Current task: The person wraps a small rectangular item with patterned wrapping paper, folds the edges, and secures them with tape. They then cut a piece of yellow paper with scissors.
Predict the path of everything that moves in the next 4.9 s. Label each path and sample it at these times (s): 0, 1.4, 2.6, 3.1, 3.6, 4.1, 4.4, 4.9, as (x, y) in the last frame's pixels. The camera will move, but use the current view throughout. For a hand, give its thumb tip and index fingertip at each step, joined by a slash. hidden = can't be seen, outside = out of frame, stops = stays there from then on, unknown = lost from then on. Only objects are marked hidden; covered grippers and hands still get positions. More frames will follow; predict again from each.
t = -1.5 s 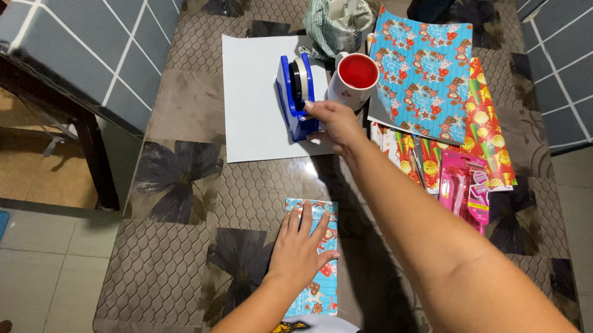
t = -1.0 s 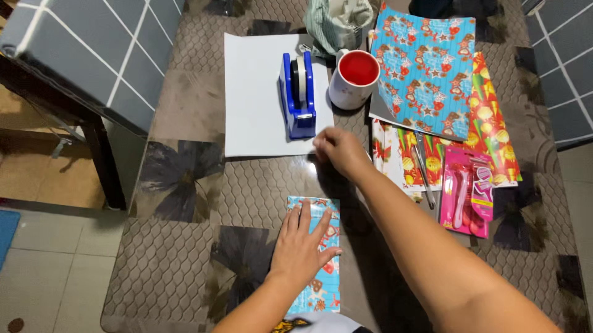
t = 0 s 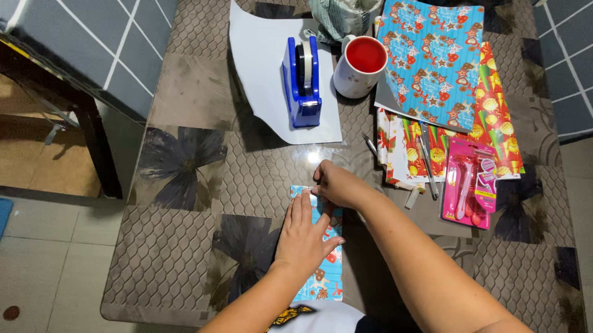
blue patterned wrapping paper pouch: (317, 244) (320, 246) (316, 247) (315, 251) (316, 253) (284, 226) (269, 231) (267, 227)
left hand: (342, 240)/(329, 205) (338, 243)/(321, 195) (335, 241)/(319, 198) (338, 241)/(323, 193) (341, 250)/(327, 202) (331, 271)/(313, 254) (302, 246)/(294, 240) (313, 239)/(304, 202)
right hand: (312, 190)/(318, 179) (319, 102)/(315, 109) (328, 195)/(337, 186) (330, 205)/(348, 189) (339, 199)/(347, 183) (310, 94)/(308, 99) (318, 106)/(320, 98) (318, 158)/(314, 157)

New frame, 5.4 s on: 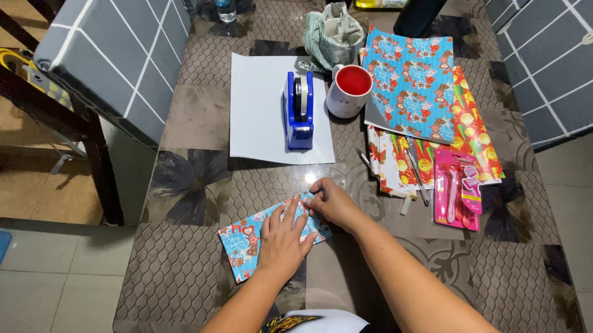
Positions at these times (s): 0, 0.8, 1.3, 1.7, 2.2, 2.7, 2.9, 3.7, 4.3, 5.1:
blue patterned wrapping paper pouch: (275, 236) (275, 236) (274, 236) (276, 235) (274, 225) (277, 185) (279, 182) (332, 214) (334, 218) (396, 269)
left hand: (314, 237)/(305, 213) (314, 234)/(301, 197) (315, 235)/(306, 200) (312, 243)/(302, 206) (315, 237)/(313, 223) (313, 222)/(298, 196) (301, 213)/(301, 206) (286, 249)/(297, 241) (271, 215)/(278, 210) (344, 218)/(344, 182)
right hand: (307, 201)/(313, 192) (313, 206)/(326, 195) (314, 207)/(328, 200) (323, 201)/(328, 199) (337, 211)/(327, 214) (330, 206)/(330, 189) (334, 205)/(333, 190) (369, 187)/(387, 162) (391, 203)/(376, 204) (373, 244)/(345, 229)

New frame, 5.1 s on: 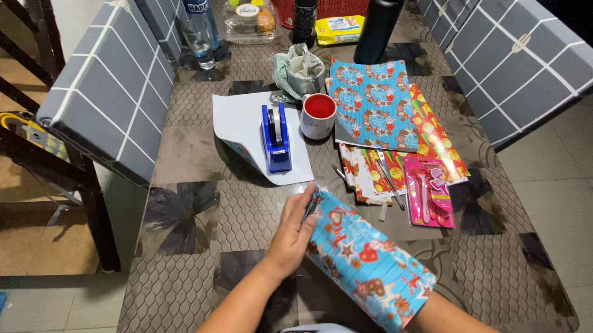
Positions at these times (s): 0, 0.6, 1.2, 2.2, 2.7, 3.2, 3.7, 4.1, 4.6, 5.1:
blue patterned wrapping paper pouch: (369, 259) (378, 251) (375, 251) (347, 206) (348, 212) (344, 212) (348, 212) (344, 213) (342, 212) (356, 206)
pink razor blister pack: (429, 191) (429, 191) (429, 191) (429, 191) (429, 193) (424, 189) (368, 149) (368, 150) (371, 145) (362, 144)
left hand: (316, 217)/(313, 186) (305, 210)/(318, 183) (307, 211)/(316, 203) (337, 219)/(324, 194) (325, 226)/(324, 219) (337, 242)/(338, 228) (338, 227)/(338, 208) (322, 229)/(330, 214) (320, 223)/(326, 208) (357, 214)/(354, 207)
right hand: (347, 240)/(324, 232) (368, 229)/(342, 224) (368, 225)/(342, 224) (375, 211)/(356, 198) (438, 178)/(455, 184) (418, 189)/(459, 181) (393, 134)/(369, 129) (359, 169)/(417, 114) (349, 169)/(426, 106) (347, 154)/(390, 118)

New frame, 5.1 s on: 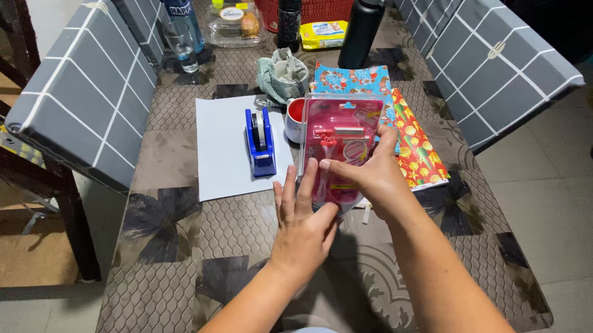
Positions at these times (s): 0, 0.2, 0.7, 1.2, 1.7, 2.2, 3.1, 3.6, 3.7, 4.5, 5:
blue patterned wrapping paper pouch: (335, 213) (336, 219) (329, 224) (321, 229) (314, 222) (302, 225) (321, 226) (312, 222) (311, 223) (305, 230) (305, 221)
pink razor blister pack: (340, 151) (331, 156) (326, 185) (320, 212) (314, 214) (308, 222) (322, 215) (317, 198) (317, 199) hidden hidden
left hand: (336, 221)/(333, 214) (330, 212)/(329, 208) (322, 219)/(317, 211) (320, 234)/(317, 224) (318, 233)/(315, 223) (316, 246)/(280, 191) (306, 229)/(290, 221) (294, 204)/(287, 205) (292, 201)/(285, 202) (289, 177)/(289, 183) (303, 169)/(300, 151)
right hand: (324, 162)/(367, 125) (331, 174)/(348, 132) (344, 207)/(342, 171) (336, 220)/(328, 205) (324, 246)/(318, 214) (325, 239)/(310, 214) (347, 229)/(358, 214) (346, 210)/(349, 209) (347, 211)/(348, 210) (327, 217)/(332, 196) (316, 209)/(337, 206)

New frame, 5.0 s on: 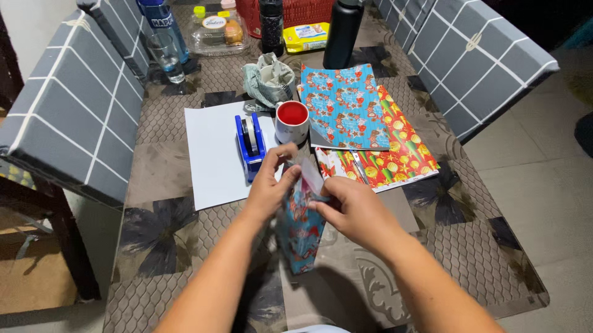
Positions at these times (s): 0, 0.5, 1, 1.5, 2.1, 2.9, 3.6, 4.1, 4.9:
blue patterned wrapping paper pouch: (302, 220) (306, 191) (298, 193) (277, 212) (270, 204) (281, 214) (286, 219) (283, 197) (300, 210)
left hand: (297, 169)/(292, 151) (291, 214)/(293, 189) (290, 227)/(290, 217) (264, 204)/(256, 193) (246, 187)/(241, 183) (256, 200)/(253, 202) (264, 210)/(263, 196) (317, 220)/(309, 199) (283, 199)/(274, 196)
right hand: (311, 208)/(332, 203) (295, 213)/(308, 212) (293, 209)/(309, 213) (294, 195)/(291, 175) (294, 179)/(295, 170) (312, 191)/(314, 185) (316, 192)/(325, 178) (307, 218)/(302, 196) (328, 201)/(334, 198)

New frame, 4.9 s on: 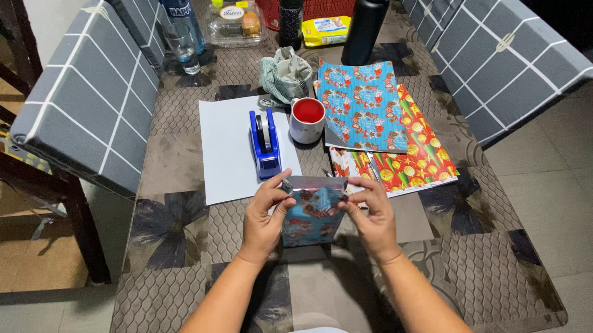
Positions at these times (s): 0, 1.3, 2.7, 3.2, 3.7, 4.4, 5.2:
blue patterned wrapping paper pouch: (312, 214) (318, 230) (302, 219) (303, 207) (305, 196) (299, 212) (307, 222)
left hand: (296, 202)/(287, 198) (293, 197)/(289, 203) (302, 253)/(308, 238) (287, 211)/(296, 193) (288, 190)/(270, 168) (281, 186)/(281, 176) (291, 187)/(287, 188)
right hand: (342, 206)/(348, 203) (346, 193)/(350, 193) (330, 242)/(332, 235) (321, 200)/(327, 193) (323, 175)/(326, 162) (307, 187)/(313, 179) (305, 185)/(316, 181)

